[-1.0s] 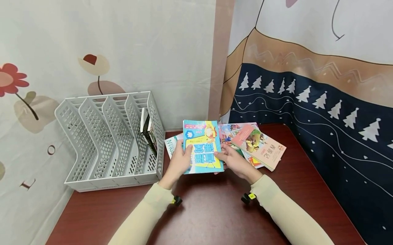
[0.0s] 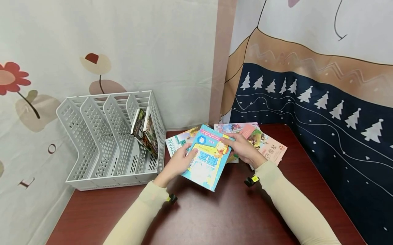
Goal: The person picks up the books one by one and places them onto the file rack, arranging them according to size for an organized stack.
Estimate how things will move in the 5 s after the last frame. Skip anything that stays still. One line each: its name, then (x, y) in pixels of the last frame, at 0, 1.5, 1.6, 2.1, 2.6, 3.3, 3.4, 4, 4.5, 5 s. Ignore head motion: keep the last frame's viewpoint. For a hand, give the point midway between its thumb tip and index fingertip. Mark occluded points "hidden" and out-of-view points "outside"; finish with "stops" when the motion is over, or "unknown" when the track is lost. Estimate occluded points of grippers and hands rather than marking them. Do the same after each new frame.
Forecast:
blue and yellow book: (208, 157) (206, 145) (208, 147) (211, 150) (210, 147) (210, 153) (211, 154) (210, 157) (204, 149) (198, 152)
left hand: (192, 147) (181, 141) (183, 143) (186, 145) (185, 144) (186, 145) (187, 146) (185, 142) (183, 136) (185, 137)
right hand: (215, 137) (222, 136) (222, 135) (221, 135) (222, 134) (219, 138) (218, 140) (211, 147) (210, 142) (203, 149)

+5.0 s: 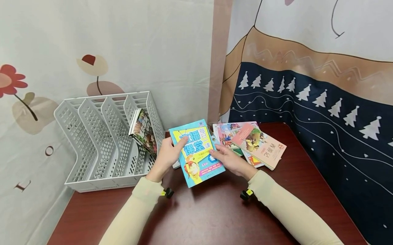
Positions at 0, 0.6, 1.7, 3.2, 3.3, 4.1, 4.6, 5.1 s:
blue and yellow book: (197, 152) (189, 149) (125, 146) (117, 131) (117, 131) (125, 136) (129, 140) (130, 137)
left hand: (183, 137) (176, 135) (107, 135) (104, 134) (102, 133) (115, 137) (121, 142) (128, 139)
right hand: (202, 149) (199, 157) (161, 162) (150, 167) stops

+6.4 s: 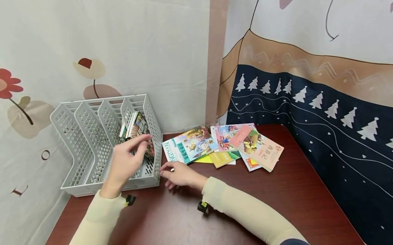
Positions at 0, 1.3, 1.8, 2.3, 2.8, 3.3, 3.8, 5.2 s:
pink illustrated book: (257, 147) (257, 147) (257, 147) (256, 146) (254, 149) (240, 142) (210, 148) (210, 155)
left hand: (142, 139) (215, 144) (229, 136) (233, 139) (231, 142) (212, 137) (184, 147) (191, 151)
right hand: (155, 173) (249, 144) (275, 150) (275, 155) (272, 148) (256, 137) (223, 137) (221, 134)

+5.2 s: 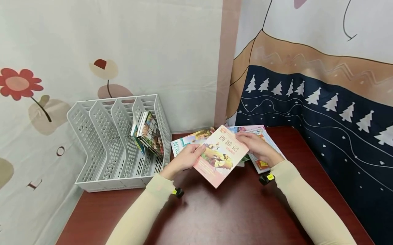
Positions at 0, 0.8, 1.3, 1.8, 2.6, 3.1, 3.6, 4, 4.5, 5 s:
pink illustrated book: (220, 156) (217, 143) (216, 146) (213, 150) (197, 143) (178, 138) (151, 144) (132, 151) (117, 154) (96, 153)
left hand: (200, 152) (203, 147) (195, 133) (197, 134) (184, 129) (164, 126) (134, 134) (115, 142) (97, 145) (75, 145)
right hand: (230, 135) (220, 141) (219, 142) (217, 145) (210, 153) (196, 159) (173, 168) (160, 167) (156, 172) (156, 173)

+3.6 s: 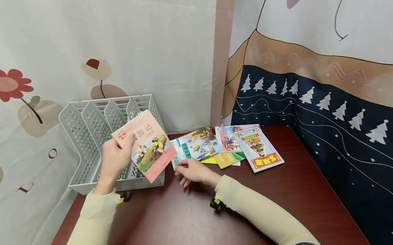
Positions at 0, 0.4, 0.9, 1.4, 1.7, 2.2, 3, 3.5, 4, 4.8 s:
pink illustrated book: (146, 145) (127, 153) (111, 156) (89, 155) (87, 151) (103, 141) (114, 127) (123, 124) (126, 131) (127, 134)
left hand: (129, 135) (109, 143) (91, 147) (67, 147) (64, 144) (81, 136) (100, 123) (116, 128) (116, 134) (121, 138)
right hand: (169, 168) (155, 168) (152, 173) (152, 174) (152, 174) (152, 175) (152, 169) stops

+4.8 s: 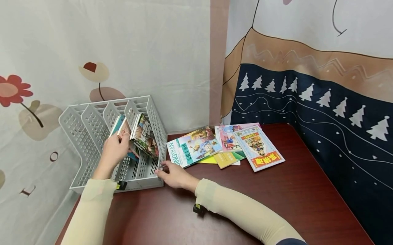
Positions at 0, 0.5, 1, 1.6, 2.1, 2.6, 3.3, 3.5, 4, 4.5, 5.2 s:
white book with red and yellow title: (258, 148) (258, 148) (258, 148) (258, 148) (258, 148) (258, 148) (259, 146) (258, 145) (243, 144) (220, 156) (211, 151)
left hand: (120, 139) (121, 140) (139, 136) (192, 144) (218, 145) (240, 153) (241, 149) (240, 149) (221, 143) (194, 143) (187, 140)
right hand: (152, 167) (152, 168) (157, 169) (192, 153) (238, 142) (269, 141) (267, 145) (266, 142) (250, 138) (223, 146) (225, 137)

